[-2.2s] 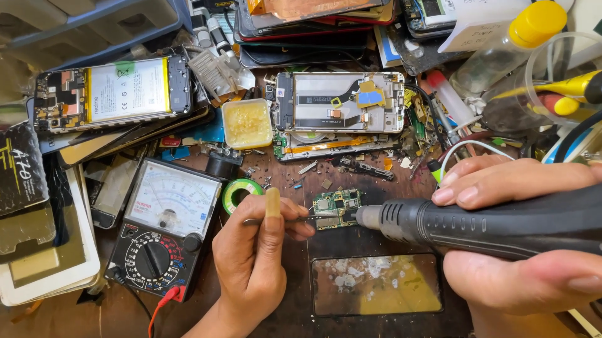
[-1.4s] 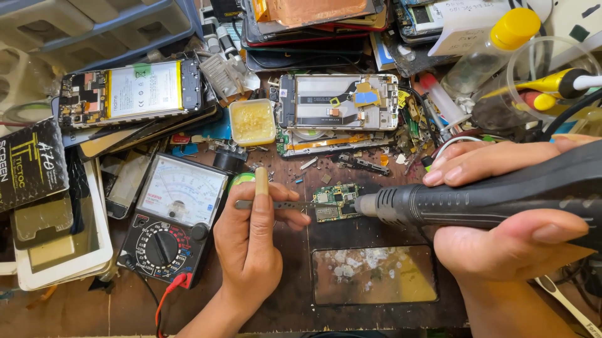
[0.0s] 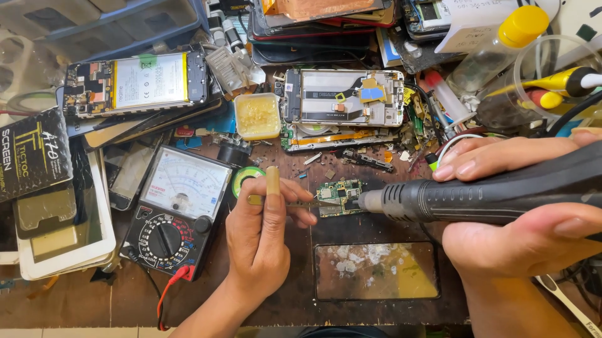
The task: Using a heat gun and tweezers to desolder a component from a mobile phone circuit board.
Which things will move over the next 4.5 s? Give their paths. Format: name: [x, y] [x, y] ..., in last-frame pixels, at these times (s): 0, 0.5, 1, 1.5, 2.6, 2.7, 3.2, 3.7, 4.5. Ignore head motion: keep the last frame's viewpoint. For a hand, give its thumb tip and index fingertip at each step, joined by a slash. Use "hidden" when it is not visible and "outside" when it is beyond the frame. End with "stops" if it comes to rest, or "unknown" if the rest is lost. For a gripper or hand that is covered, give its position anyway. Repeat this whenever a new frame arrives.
black heat gun: [489, 195] [490, 195] [488, 196] [486, 196] [491, 193] [492, 193] [507, 194] [512, 192] [499, 198]
metal tweezers: [294, 203] [297, 203] [296, 203] [296, 203] [295, 203] [295, 203] [296, 207] [319, 224] hidden
left hand: [273, 193]/[292, 199] [278, 197]/[296, 198] [276, 196]/[295, 199] [278, 197]/[296, 198] [276, 198]/[295, 199] [277, 197]/[295, 198] [278, 206]/[292, 204] [309, 227]/[322, 226] [319, 240]/[328, 234]
right hand: [578, 217]/[547, 142] [577, 210]/[508, 156] [569, 210]/[497, 167] [568, 217]/[504, 158] [573, 215]/[535, 149] [570, 210]/[496, 169] [596, 204]/[568, 140] [574, 197]/[568, 141] [578, 220]/[538, 158]

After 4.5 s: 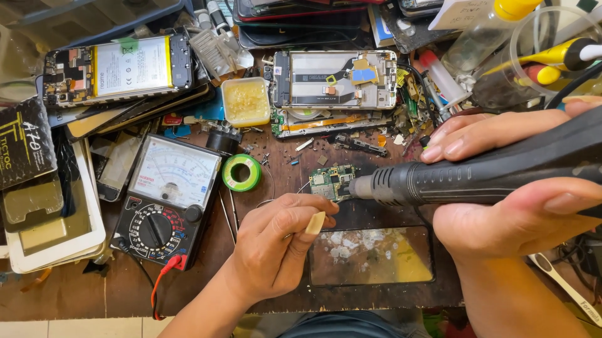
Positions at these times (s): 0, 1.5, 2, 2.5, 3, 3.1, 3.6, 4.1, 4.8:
right hand: [570, 194]/[531, 133] [567, 196]/[558, 117] [567, 196]/[558, 118] [564, 194]/[546, 133] [562, 194]/[553, 148] [562, 192]/[551, 131] [564, 191]/[550, 143] [561, 192]/[552, 137] [564, 191]/[546, 143]

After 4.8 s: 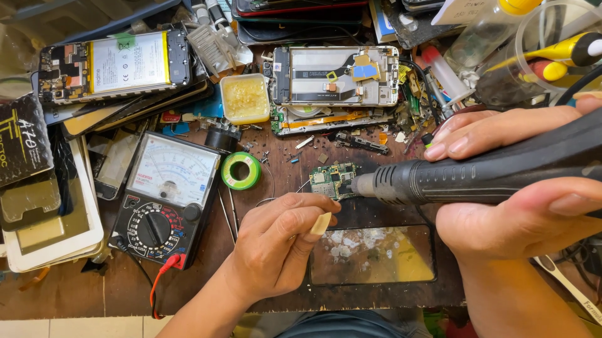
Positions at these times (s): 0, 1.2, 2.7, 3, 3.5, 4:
black heat gun: [489, 176] [488, 176] [492, 176] [497, 177] [504, 172] [519, 166]
left hand: [313, 227]/[319, 221] [313, 225]/[322, 220] [261, 213]/[280, 209] [259, 201]/[280, 201] [268, 201]/[285, 200] [266, 199]/[285, 198]
right hand: [576, 191]/[556, 141] [575, 191]/[554, 124] [573, 191]/[560, 118] [576, 191]/[522, 135] [575, 181]/[487, 147] [581, 180]/[501, 137]

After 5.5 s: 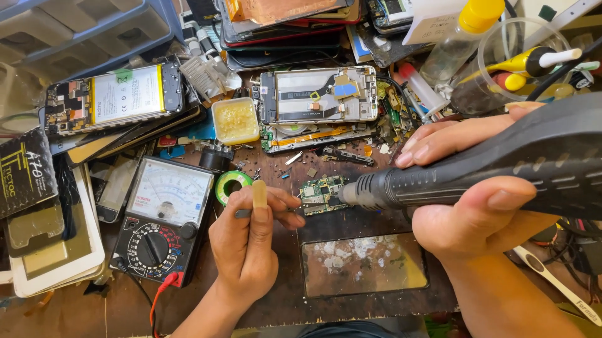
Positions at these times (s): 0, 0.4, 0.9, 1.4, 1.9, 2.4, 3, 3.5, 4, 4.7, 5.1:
black heat gun: [480, 167] [482, 168] [500, 171] [475, 172] [466, 176] stops
right hand: [517, 188]/[500, 122] [507, 193]/[488, 126] [520, 195]/[498, 131] [522, 179]/[514, 123] [508, 185]/[510, 122] [506, 191]/[501, 121] [502, 185]/[504, 119] [518, 186]/[511, 121] [514, 180]/[509, 121] [508, 184]/[502, 117] [507, 184]/[504, 121]

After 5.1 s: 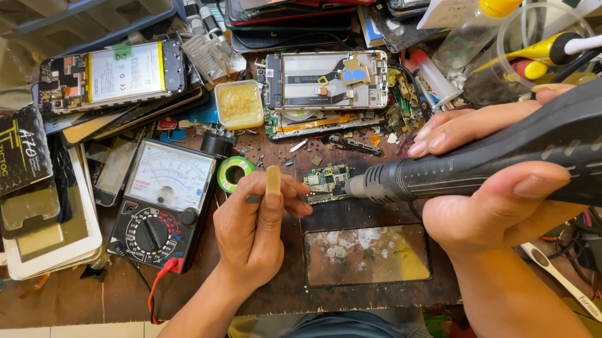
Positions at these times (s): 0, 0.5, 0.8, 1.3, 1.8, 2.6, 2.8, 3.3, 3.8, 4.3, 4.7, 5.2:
black heat gun: [485, 161] [485, 161] [484, 161] [484, 160] [484, 161] [484, 161] [484, 161] [483, 161] [484, 161] [483, 161] [484, 165] [462, 167]
metal tweezers: [291, 195] [291, 196] [292, 196] [296, 198] [294, 198] [297, 199] [297, 199] [297, 199] [297, 199] [297, 200] [276, 196] [253, 161]
left hand: [271, 194]/[288, 194] [272, 195]/[288, 195] [275, 197]/[289, 195] [278, 198]/[293, 198] [274, 198]/[290, 198] [279, 199]/[295, 199] [279, 199]/[295, 199] [279, 201]/[295, 200] [280, 199]/[296, 199] [279, 201]/[295, 200] [258, 195]/[275, 193] [232, 149]/[257, 151]
right hand: [540, 171]/[530, 107] [542, 167]/[535, 108] [542, 167]/[535, 110] [547, 167]/[532, 115] [545, 167]/[537, 116] [542, 167]/[529, 119] [540, 165]/[534, 116] [545, 169]/[527, 112] [545, 169]/[530, 111] [547, 166]/[528, 111] [560, 168]/[551, 106] [546, 176]/[537, 116]

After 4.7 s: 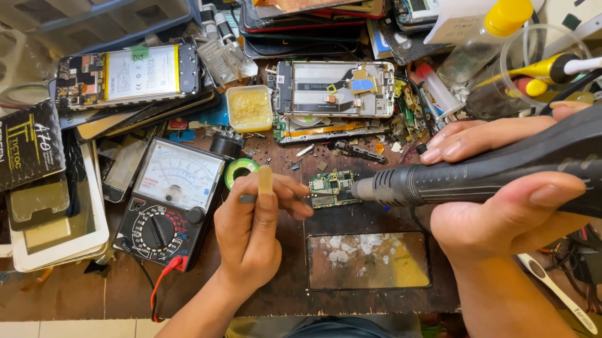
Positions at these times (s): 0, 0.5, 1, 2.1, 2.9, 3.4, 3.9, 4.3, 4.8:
black heat gun: [489, 174] [468, 176] [458, 176] [460, 179] [463, 173] stops
metal tweezers: [285, 198] [265, 163] [293, 160] [301, 166] [305, 168] stops
left hand: [268, 196]/[284, 195] [246, 150]/[269, 153] [282, 147]/[297, 155] [291, 152]/[306, 162] stops
right hand: [561, 178]/[552, 121] [548, 185]/[539, 130] [540, 184]/[483, 159] [542, 186]/[484, 160] [543, 178]/[479, 157] stops

